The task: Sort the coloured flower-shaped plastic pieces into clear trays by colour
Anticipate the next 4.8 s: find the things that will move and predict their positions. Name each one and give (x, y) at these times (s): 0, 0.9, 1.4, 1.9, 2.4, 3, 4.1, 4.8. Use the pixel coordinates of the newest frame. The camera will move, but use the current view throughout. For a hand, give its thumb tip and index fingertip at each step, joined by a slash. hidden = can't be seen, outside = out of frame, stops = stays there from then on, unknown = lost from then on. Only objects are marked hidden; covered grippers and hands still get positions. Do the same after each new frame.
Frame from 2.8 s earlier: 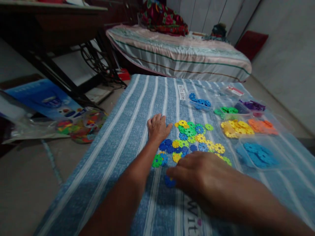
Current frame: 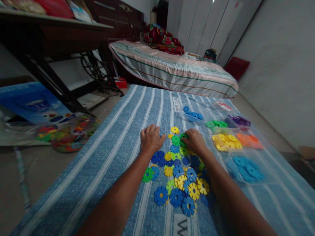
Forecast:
green flower piece: (189, 139) (189, 139) (189, 139) (191, 137) (195, 131) hidden hidden hidden
green flower piece: (183, 144) (183, 144) (183, 144) (183, 144) (183, 144) (184, 143) (221, 119) hidden
right hand: (184, 139)/(184, 137) (190, 141)/(190, 142) (197, 143)/(199, 145) (188, 139)/(191, 138) (196, 128)/(196, 130) (186, 144)/(186, 143) (220, 118)/(220, 116) (173, 143)/(176, 143)

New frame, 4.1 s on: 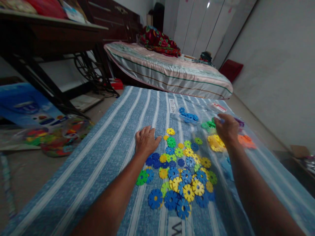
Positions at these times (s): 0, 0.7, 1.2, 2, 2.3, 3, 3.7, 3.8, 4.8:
green flower piece: (171, 142) (171, 142) (171, 142) (171, 142) (171, 141) (208, 127) hidden hidden hidden
right hand: (214, 119)/(214, 117) (168, 145)/(172, 144) (181, 139)/(181, 143) (169, 147)/(172, 145) (171, 144)/(172, 147) (204, 124)/(203, 127) (139, 184)/(143, 172) (141, 183)/(142, 173) (187, 153)/(187, 150)

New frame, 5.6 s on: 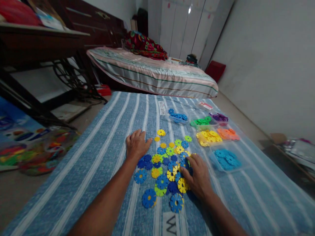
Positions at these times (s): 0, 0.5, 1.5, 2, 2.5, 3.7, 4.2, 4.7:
right hand: (183, 168)/(186, 159) (174, 163)/(173, 158) (180, 162)/(177, 160) (184, 161)/(178, 160) (193, 159)/(192, 156) (184, 160)/(180, 159) (185, 159)/(181, 160) (182, 159)/(178, 163)

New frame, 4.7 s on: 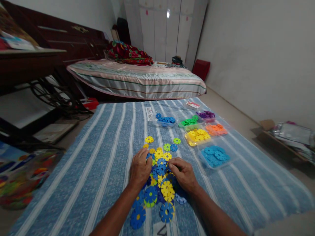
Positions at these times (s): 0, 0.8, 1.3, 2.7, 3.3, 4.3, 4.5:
left hand: (149, 157)/(150, 152) (150, 159)/(152, 154) (151, 159)/(152, 155) (149, 160)/(153, 157) stops
right hand: (170, 166)/(167, 170) (169, 167)/(167, 172) (169, 168)/(167, 173) (173, 166)/(170, 169) (174, 165)/(171, 167) (163, 177)/(163, 166) (165, 174)/(165, 169)

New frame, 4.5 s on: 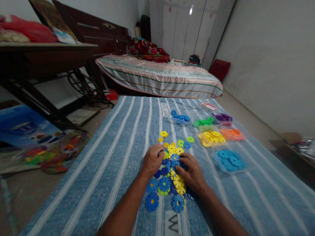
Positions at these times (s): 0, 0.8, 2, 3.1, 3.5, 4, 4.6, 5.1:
blue flower piece: (175, 159) (177, 140) hidden hidden hidden hidden hidden hidden
blue flower piece: (187, 145) hidden (184, 137) hidden hidden hidden hidden hidden
left hand: (163, 151)/(166, 150) (163, 142)/(163, 136) (161, 140)/(165, 141) (165, 140)/(166, 139) (167, 138)/(164, 130) (172, 140)/(174, 137) (163, 146)/(165, 141) (160, 150)/(165, 146)
right hand: (177, 166)/(177, 162) (180, 137)/(180, 142) (187, 136)/(187, 141) (171, 162)/(172, 158) (171, 162)/(172, 160) (181, 159)/(175, 159) (173, 165)/(173, 159) (182, 160)/(178, 158)

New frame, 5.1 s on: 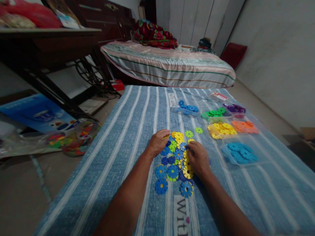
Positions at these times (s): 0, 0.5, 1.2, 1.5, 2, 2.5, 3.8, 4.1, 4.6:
blue flower piece: (183, 147) (183, 147) (181, 147) (190, 112) hidden hidden hidden hidden hidden
blue flower piece: (179, 155) (179, 155) (179, 155) (179, 155) hidden hidden (190, 109) hidden hidden
right hand: (189, 150)/(185, 147) (195, 149)/(189, 146) (184, 146)/(184, 148) (192, 113)/(192, 114) (174, 147)/(172, 142) (180, 145)/(179, 144) (188, 109)/(186, 109) (177, 143)/(177, 140) (180, 156)/(181, 154)

